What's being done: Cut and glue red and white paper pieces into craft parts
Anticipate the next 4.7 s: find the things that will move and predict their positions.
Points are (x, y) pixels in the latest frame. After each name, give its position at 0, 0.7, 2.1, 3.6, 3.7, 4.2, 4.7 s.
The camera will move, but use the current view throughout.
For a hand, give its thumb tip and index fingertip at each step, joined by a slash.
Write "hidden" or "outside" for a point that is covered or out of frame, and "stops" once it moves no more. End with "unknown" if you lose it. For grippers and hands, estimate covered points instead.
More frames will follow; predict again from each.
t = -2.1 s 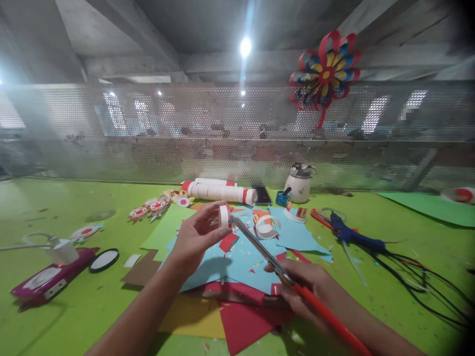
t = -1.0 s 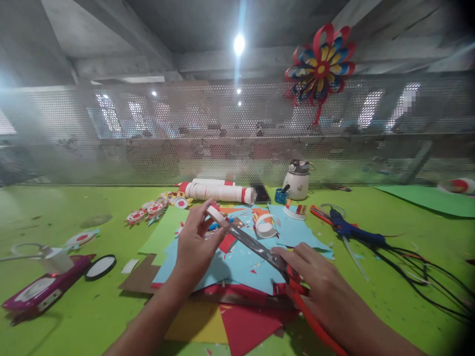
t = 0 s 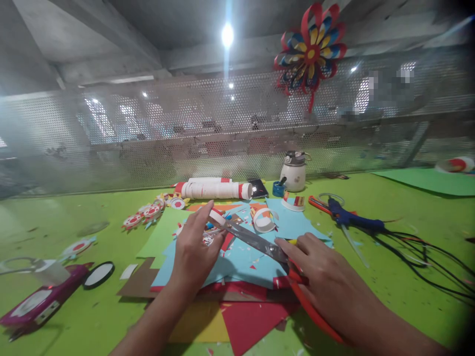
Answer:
scissors with red and yellow handles: (286, 261) (288, 262) (290, 265) (289, 265) (289, 265) (292, 268) (308, 251)
left hand: (219, 228)/(215, 202) (223, 230)/(220, 205) (228, 229)/(220, 207) (231, 231)/(222, 208) stops
right hand: (301, 273)/(276, 249) (296, 268)/(277, 249) (296, 267)/(277, 252) (296, 264)/(279, 255) (297, 265)/(279, 256) (295, 268)/(284, 273) (302, 260)/(292, 262)

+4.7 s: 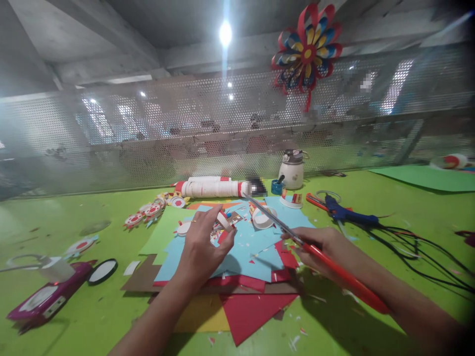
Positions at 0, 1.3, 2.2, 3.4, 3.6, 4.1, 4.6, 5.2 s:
scissors with red and yellow handles: (304, 245) (307, 264) (300, 286) stops
red and white paper cup base: (223, 222) (221, 224) (211, 247) (213, 250) (213, 251) (213, 249) stops
left hand: (229, 228)/(224, 206) (219, 232)/(225, 204) (208, 227)/(229, 245) (210, 230)/(228, 247) (210, 230)/(229, 249) (210, 230)/(229, 245) (211, 228)/(229, 243) (211, 227)/(229, 241)
right hand: (299, 254)/(289, 256) (288, 275)/(278, 269) (314, 282)/(285, 298) (308, 275)/(308, 330) (307, 274)/(313, 335) (307, 275)/(318, 344) (303, 278)/(339, 346) (308, 296)/(290, 314)

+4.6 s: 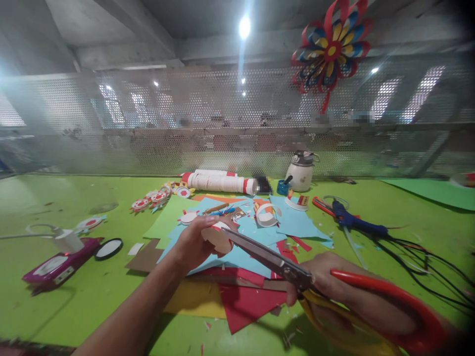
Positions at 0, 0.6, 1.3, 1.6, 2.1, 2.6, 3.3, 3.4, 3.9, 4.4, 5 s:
scissors with red and yellow handles: (307, 282) (305, 280) (298, 260) (302, 251) (302, 256) (302, 258) (324, 272) (323, 272) stops
red and white paper cup base: (218, 236) (217, 235) (217, 227) (231, 225) (235, 224) (225, 204) (233, 217) (233, 217) (234, 219) stops
left hand: (218, 216)/(234, 234) (218, 216)/(234, 232) (211, 214)/(237, 226) (223, 227)/(242, 214) (234, 238)/(243, 212) (227, 221)/(225, 193) (233, 228)/(240, 207) stops
right hand: (309, 274)/(339, 345) (312, 292)/(290, 309) (300, 262)/(293, 285) (285, 252)/(285, 266) (284, 260)/(279, 263) (292, 267)/(288, 270) (306, 280)/(307, 284) (306, 280)/(306, 284) (308, 283)/(313, 290) (308, 283)/(318, 294) (313, 288)/(327, 295)

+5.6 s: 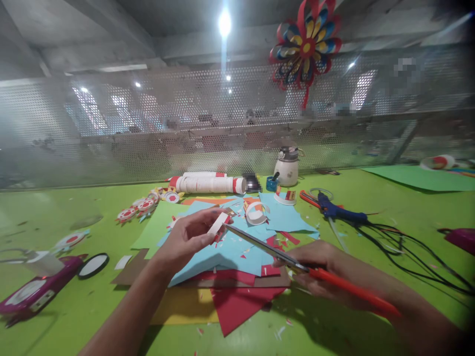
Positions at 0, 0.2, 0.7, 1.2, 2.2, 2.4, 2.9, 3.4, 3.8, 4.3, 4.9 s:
scissors with red and yellow handles: (304, 269) (303, 270) (298, 250) (286, 245) (278, 261) (278, 261) (279, 260) (281, 259) (283, 255) (285, 265) (286, 270)
red and white paper cup base: (218, 225) (216, 221) (212, 213) (198, 211) (195, 206) (195, 207) (196, 210) (198, 209) (203, 213) (213, 218) (217, 221)
left hand: (216, 235)/(225, 212) (216, 230)/(221, 210) (215, 224)/(213, 196) (189, 204)/(208, 202) (189, 198)/(203, 201) (188, 199)/(204, 199) (189, 201)/(207, 200) (190, 202)/(207, 201) (198, 211)/(208, 197) (210, 222)/(218, 203) (217, 225)/(226, 205)
right hand: (300, 286)/(309, 290) (294, 277)/(302, 288) (295, 257)/(285, 258) (287, 250)/(282, 255) (282, 265)/(276, 270) (283, 265)/(276, 268) (283, 265)/(275, 267) (285, 263)/(278, 265) (292, 270)/(268, 256) (288, 273)/(266, 257) (287, 280)/(271, 276)

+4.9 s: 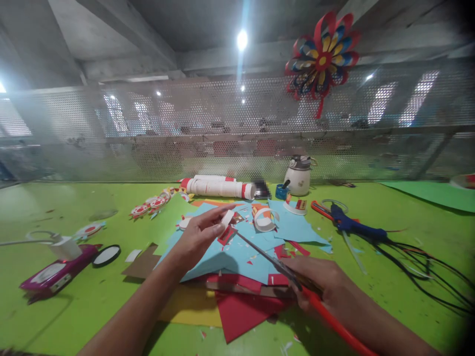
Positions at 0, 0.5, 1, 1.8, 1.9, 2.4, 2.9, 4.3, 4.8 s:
scissors with red and yellow handles: (295, 280) (295, 281) (295, 281) (293, 267) (290, 263) (312, 229) (311, 242) (326, 253) (326, 253)
red and white paper cup base: (227, 222) (227, 222) (228, 222) (207, 209) (204, 211) (214, 217) (218, 223) (230, 228) (229, 229)
left hand: (227, 225)/(236, 207) (227, 227)/(236, 209) (227, 226)/(236, 208) (202, 201)/(215, 204) (202, 202)/(211, 206) (212, 204)/(221, 213) (225, 217)/(224, 211) (237, 235)/(233, 223) (237, 236)/(233, 221)
right hand: (296, 290)/(278, 284) (291, 287)/(276, 280) (299, 288)/(274, 277) (290, 269)/(279, 257) (287, 270)/(280, 254) (302, 232)/(307, 223) (311, 241)/(314, 232) unknown

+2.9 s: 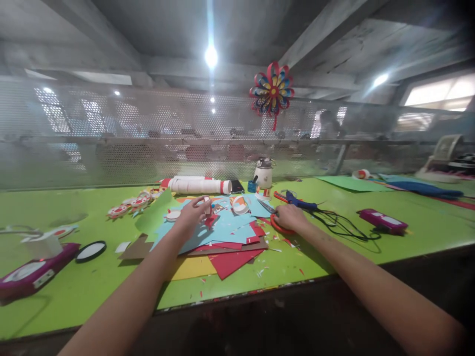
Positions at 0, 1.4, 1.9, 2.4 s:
red and white paper cup base: (206, 207) (216, 212) stops
left hand: (213, 200)/(210, 199) (221, 216)/(217, 209) stops

